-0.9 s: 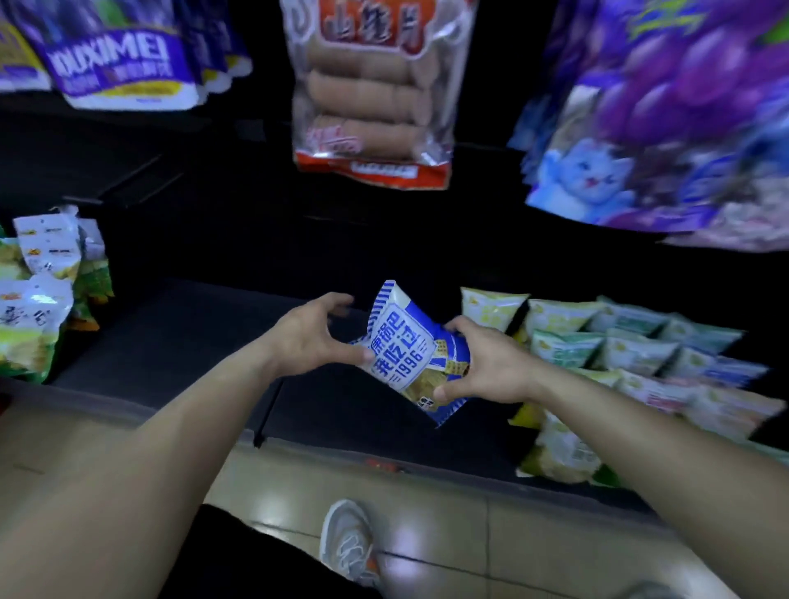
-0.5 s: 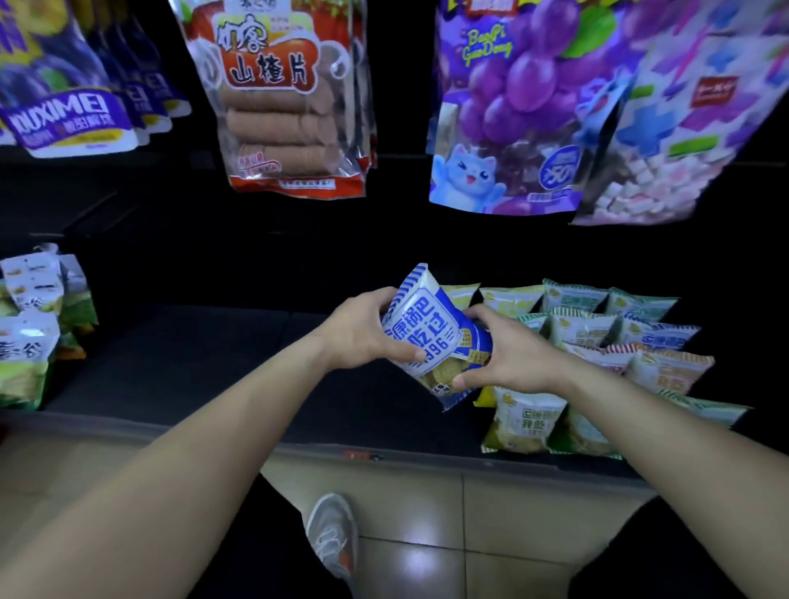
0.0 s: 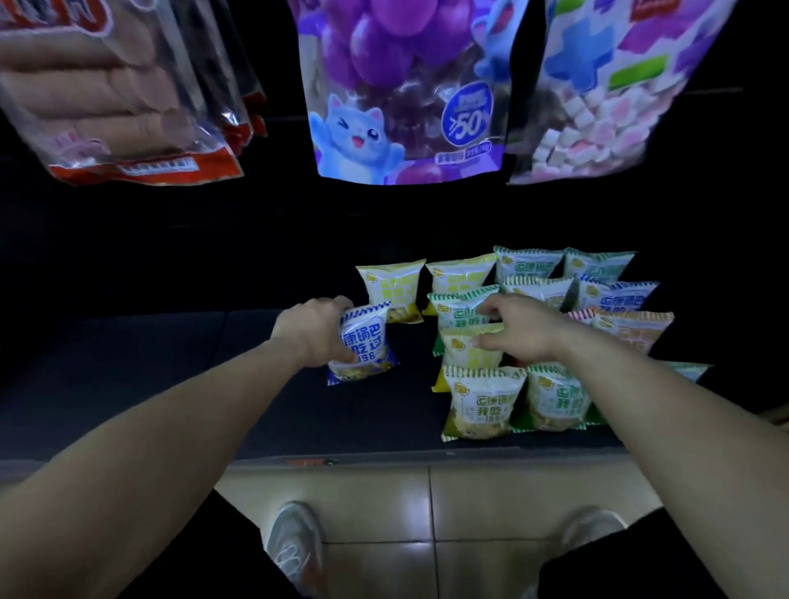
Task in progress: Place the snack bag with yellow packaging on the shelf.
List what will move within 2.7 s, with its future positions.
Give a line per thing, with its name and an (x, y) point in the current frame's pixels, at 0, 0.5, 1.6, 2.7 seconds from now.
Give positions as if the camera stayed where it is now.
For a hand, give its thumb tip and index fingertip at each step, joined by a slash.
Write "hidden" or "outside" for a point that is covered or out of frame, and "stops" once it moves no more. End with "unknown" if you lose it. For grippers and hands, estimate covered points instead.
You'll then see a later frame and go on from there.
blue and white snack bag: (361, 343) (397, 334) (403, 323) (404, 320)
left hand: (359, 357)/(351, 305) (395, 347)/(387, 302) (400, 329)/(396, 289) (496, 383)/(497, 326)
right hand: (473, 340)/(480, 302) (469, 331)/(471, 300) (471, 327)/(474, 302) (589, 389)/(575, 351)

